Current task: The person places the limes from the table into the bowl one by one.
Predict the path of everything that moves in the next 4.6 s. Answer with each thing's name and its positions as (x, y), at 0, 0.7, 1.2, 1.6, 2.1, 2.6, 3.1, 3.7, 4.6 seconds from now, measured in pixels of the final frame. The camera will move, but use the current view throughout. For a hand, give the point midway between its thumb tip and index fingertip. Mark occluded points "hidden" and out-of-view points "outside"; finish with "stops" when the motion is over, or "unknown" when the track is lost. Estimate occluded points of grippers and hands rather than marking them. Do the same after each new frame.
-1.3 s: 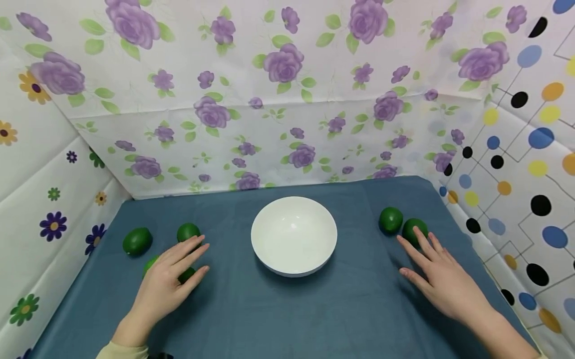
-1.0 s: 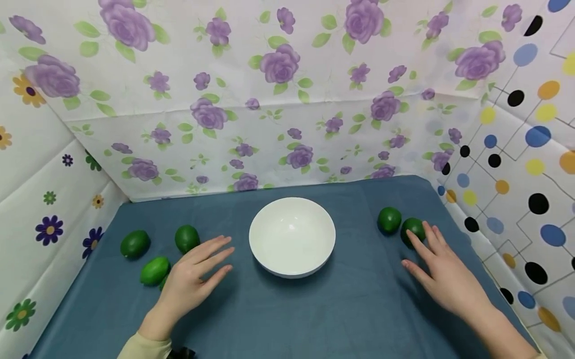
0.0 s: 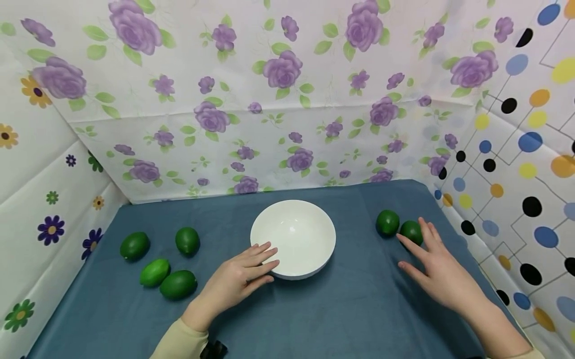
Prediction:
right hand: (391, 247) (394, 245) (396, 238) (399, 230) (398, 229) stops

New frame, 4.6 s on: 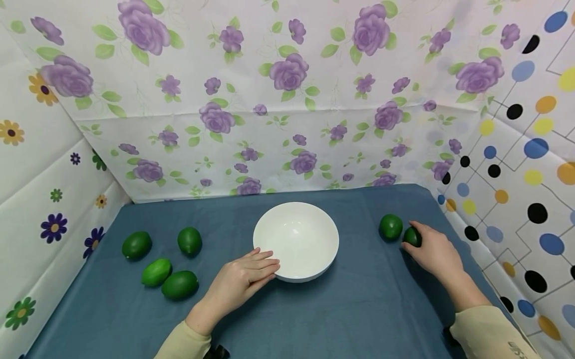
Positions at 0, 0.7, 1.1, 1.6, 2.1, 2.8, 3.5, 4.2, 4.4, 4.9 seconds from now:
dark green lime: (414, 238) (419, 238) (421, 238) (410, 236) (394, 232) (368, 233) (345, 233) (334, 235) (332, 234) (323, 233)
right hand: (398, 231) (404, 231) (405, 228) (395, 227) (379, 227) (352, 227) (329, 228) (319, 232) (317, 231) (309, 231)

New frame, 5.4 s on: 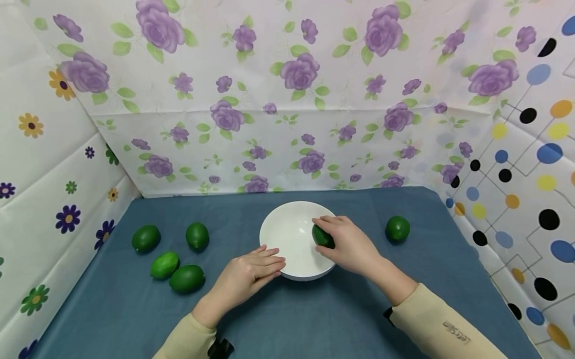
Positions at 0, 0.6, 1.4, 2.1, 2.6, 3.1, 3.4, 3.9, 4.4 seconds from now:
dark green lime: (325, 235) (322, 237) (319, 237) (318, 237) (318, 237) (317, 236) (317, 236) (315, 236) (312, 237)

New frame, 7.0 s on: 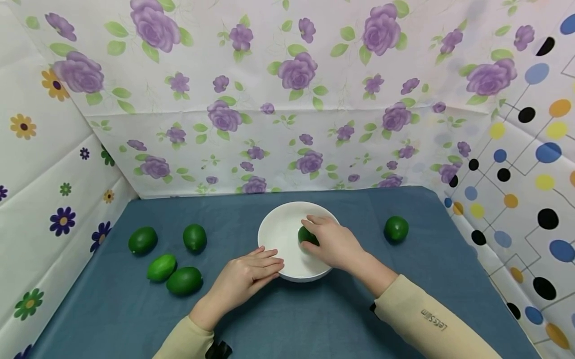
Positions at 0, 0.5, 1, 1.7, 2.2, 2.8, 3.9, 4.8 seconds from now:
right hand: (298, 232) (301, 231) (304, 231) (313, 229) (319, 228) (334, 229) (367, 221) (385, 218)

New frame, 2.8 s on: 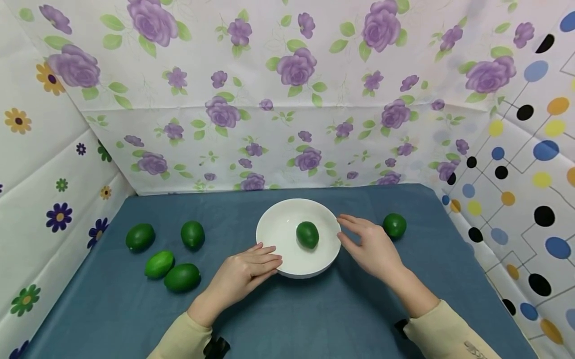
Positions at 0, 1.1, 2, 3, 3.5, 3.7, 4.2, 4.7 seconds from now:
dark green lime: (394, 226) (394, 226) (394, 226) (394, 227) (393, 231) (392, 233) (392, 236) (392, 239)
right hand: (332, 226) (366, 218) (383, 215) (377, 223) (382, 226) (380, 227) (381, 231) (380, 232)

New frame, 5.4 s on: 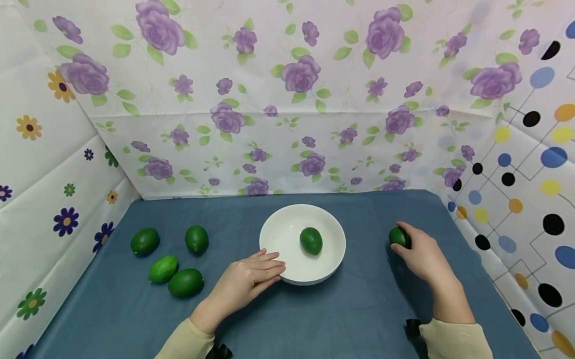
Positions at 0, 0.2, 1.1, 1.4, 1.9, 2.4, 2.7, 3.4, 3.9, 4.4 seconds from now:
dark green lime: (401, 238) (401, 238) (393, 235) (391, 236) (389, 236) (383, 234) (373, 233) (332, 239) (319, 240) (298, 230)
right hand: (387, 232) (387, 230) (378, 227) (375, 227) (374, 227) (369, 226) (358, 227) (318, 235) (306, 237) (286, 231)

